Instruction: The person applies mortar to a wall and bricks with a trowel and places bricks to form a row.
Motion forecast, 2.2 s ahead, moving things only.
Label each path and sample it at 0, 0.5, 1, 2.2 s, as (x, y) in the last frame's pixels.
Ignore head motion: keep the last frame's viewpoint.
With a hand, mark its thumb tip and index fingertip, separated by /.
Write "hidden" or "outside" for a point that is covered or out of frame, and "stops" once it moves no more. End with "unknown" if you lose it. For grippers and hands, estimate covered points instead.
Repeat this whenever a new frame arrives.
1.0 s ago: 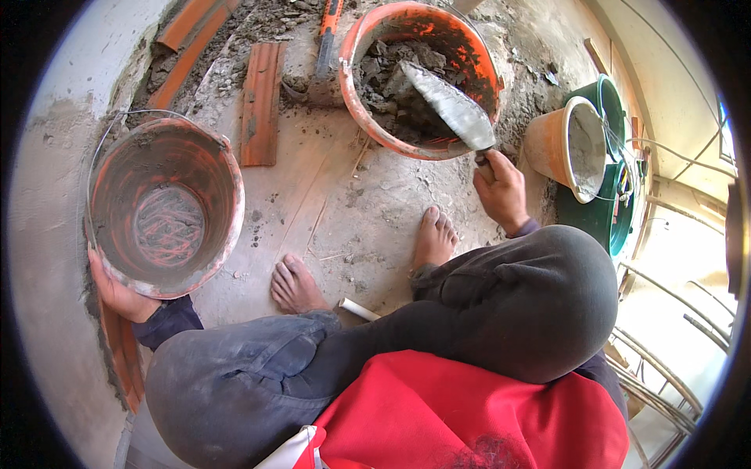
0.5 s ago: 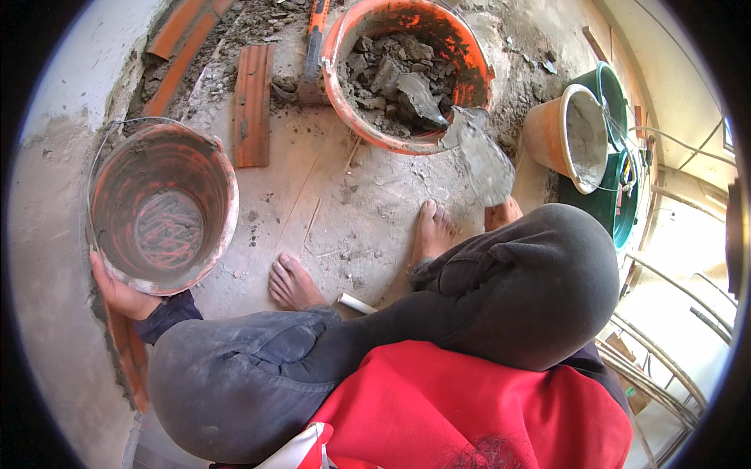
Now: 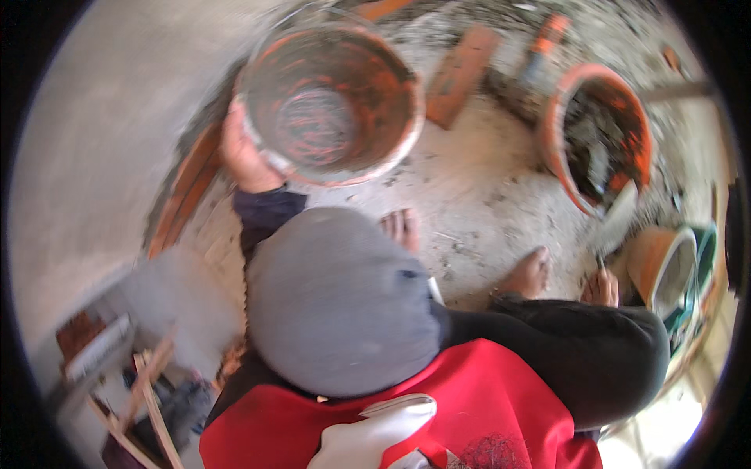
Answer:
empty mortar-stained orange bucket: (329, 106) (195, 266) (210, 313) (422, 426)
steel masonry trowel: (615, 223) (635, 233) (652, 243) (647, 219)
left hand: (233, 104)/(262, 77) (173, 320)/(174, 303) (213, 262)/(219, 252) (506, 123)/(454, 95)
right hand: (542, 252)/(539, 255) (550, 247)/(547, 255) (585, 265)/(571, 265) (645, 278)/(651, 273)

